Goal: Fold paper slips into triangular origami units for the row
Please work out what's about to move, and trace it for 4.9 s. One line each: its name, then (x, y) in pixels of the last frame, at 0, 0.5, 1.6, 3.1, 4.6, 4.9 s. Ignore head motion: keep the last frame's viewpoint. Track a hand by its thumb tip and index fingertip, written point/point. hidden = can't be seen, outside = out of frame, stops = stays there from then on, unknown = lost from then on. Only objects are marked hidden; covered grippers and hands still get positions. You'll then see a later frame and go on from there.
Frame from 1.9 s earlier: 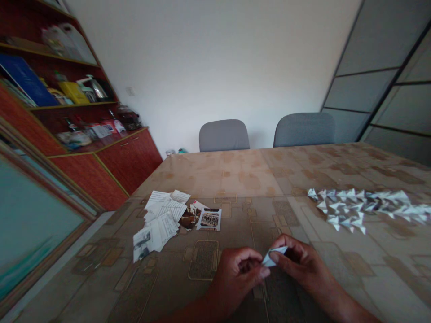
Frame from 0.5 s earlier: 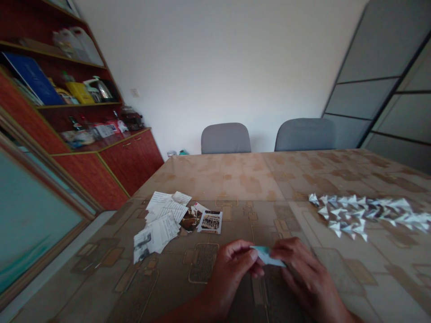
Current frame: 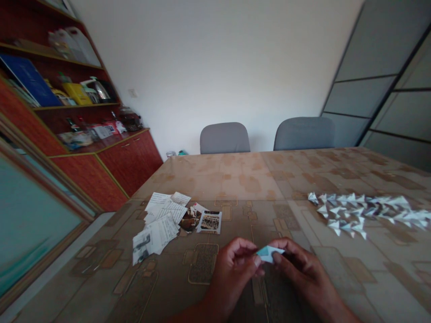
left hand: (262, 258)/(257, 255) (264, 263)/(264, 257) (263, 261)/(265, 250) (266, 263)/(265, 259) (260, 260)/(258, 256) (258, 260)/(259, 258)
right hand: (273, 255)/(268, 257) (272, 258)/(268, 254) (276, 252)/(274, 256) (269, 262)/(271, 268) (269, 271)/(267, 266) (270, 272)/(267, 265)

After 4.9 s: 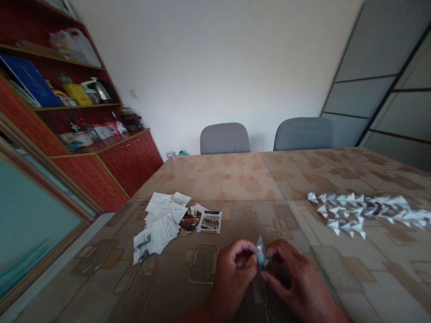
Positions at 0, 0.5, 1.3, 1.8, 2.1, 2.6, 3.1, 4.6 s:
light blue folded paper slip: (261, 254) (262, 261) (262, 262) (262, 273) (264, 274) (267, 274) (267, 270) (263, 273)
left hand: (258, 259)/(258, 257) (260, 267)/(260, 262) (258, 273)/(260, 253) (260, 255)/(258, 250) (261, 256)/(261, 251) (263, 265)/(266, 251) (268, 277)/(265, 247) (264, 276)/(265, 266)
right hand: (269, 272)/(266, 265) (272, 264)/(266, 269) (271, 263)/(266, 268) (272, 269)/(265, 276) (271, 271)/(265, 276) (273, 270)/(267, 273) (275, 272)/(271, 274) (270, 273)/(262, 272)

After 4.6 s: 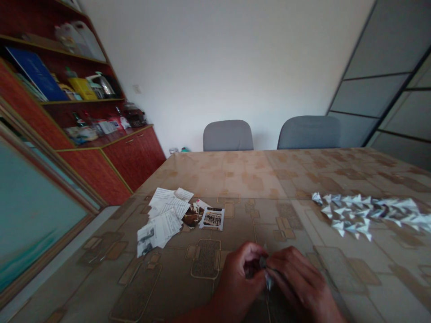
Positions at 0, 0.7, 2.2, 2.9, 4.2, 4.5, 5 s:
light blue folded paper slip: (266, 271) (265, 268) (264, 263) (263, 261) (263, 263) stops
left hand: (266, 274)/(268, 264) (265, 264)/(269, 263) (263, 260)/(264, 259) (263, 261)/(264, 259) (268, 272)/(268, 264) (268, 272)/(264, 254) (271, 273)/(266, 256)
right hand: (273, 272)/(265, 270) (277, 270)/(272, 272) (270, 264)/(268, 267) (272, 266)/(272, 271) (268, 263)/(271, 273) (271, 265)/(274, 279) (273, 261)/(277, 277)

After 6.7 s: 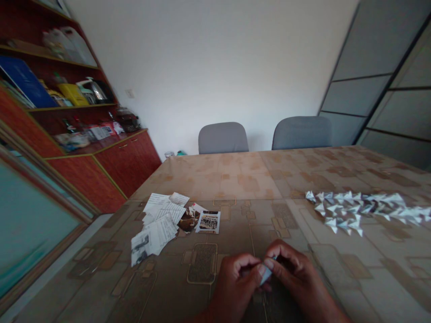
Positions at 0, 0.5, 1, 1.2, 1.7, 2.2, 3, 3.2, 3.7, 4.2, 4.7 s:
light blue folded paper slip: (265, 272) (267, 268) (266, 269) (265, 263) (265, 271) (265, 265) (265, 267) (266, 268) (266, 268) (266, 271) (267, 273)
left hand: (269, 265)/(268, 277) (272, 270)/(266, 278) (270, 268)/(264, 279) (268, 264)/(261, 271) (261, 268)/(260, 276) (260, 257)/(254, 263) (258, 268)/(260, 267) (267, 283)/(264, 276) (266, 284)/(265, 275) (262, 278)/(260, 274) (266, 284)/(262, 280)
right hand: (266, 260)/(269, 273) (271, 255)/(272, 269) (268, 256)/(272, 275) (270, 253)/(273, 269) (266, 263)/(273, 277) (269, 256)/(275, 271) (275, 265)/(274, 270) (276, 265)/(274, 266) (270, 260)/(266, 264) (273, 264)/(264, 260) (270, 257)/(270, 258)

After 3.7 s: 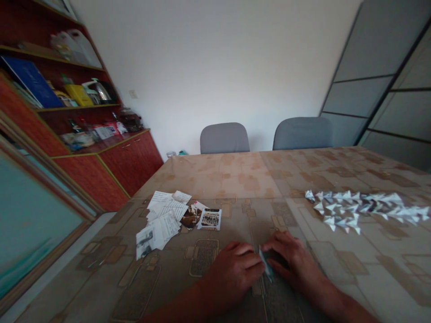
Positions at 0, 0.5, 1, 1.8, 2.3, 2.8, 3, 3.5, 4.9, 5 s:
left hand: (264, 278)/(263, 270) (261, 273)/(259, 269) (264, 278)/(260, 275) (264, 278)/(260, 277) (267, 284)/(268, 278) (268, 285)/(265, 283) (268, 287)/(264, 284) (264, 280)/(257, 280) (256, 285)/(252, 283) (255, 285)/(252, 282)
right hand: (269, 256)/(265, 260) (271, 260)/(262, 256) (269, 253)/(268, 254) (267, 251)/(269, 254) (269, 259)/(269, 254) (271, 250)/(270, 253) (271, 252)/(269, 253) (269, 255)/(268, 257) (267, 260)/(265, 260) (266, 266)/(264, 260)

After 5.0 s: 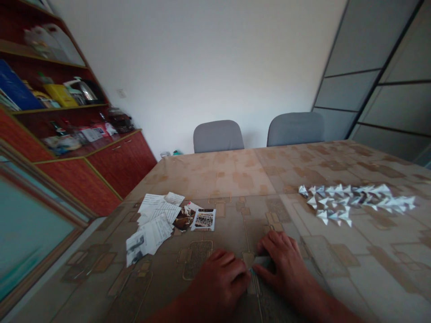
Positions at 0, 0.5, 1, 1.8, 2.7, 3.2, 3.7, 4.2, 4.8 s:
light blue folded paper slip: (261, 263) (259, 266) (256, 270) (259, 255) (258, 256) (256, 255) (257, 256) (260, 266) (260, 265)
left hand: (250, 284)/(247, 281) (245, 280)/(247, 279) (262, 285)/(252, 268) (259, 272)/(259, 268) (257, 273)/(255, 271) (252, 269)/(251, 266) (250, 266)/(249, 262) (255, 277)/(254, 274) (256, 279)/(254, 277)
right hand: (262, 264)/(260, 258) (267, 266)/(262, 259) (265, 265)/(265, 270) (268, 257)/(268, 255) (267, 247)/(268, 249) (261, 252)/(258, 252) (263, 249)/(263, 252) (267, 256)/(267, 260) (260, 245)/(257, 249)

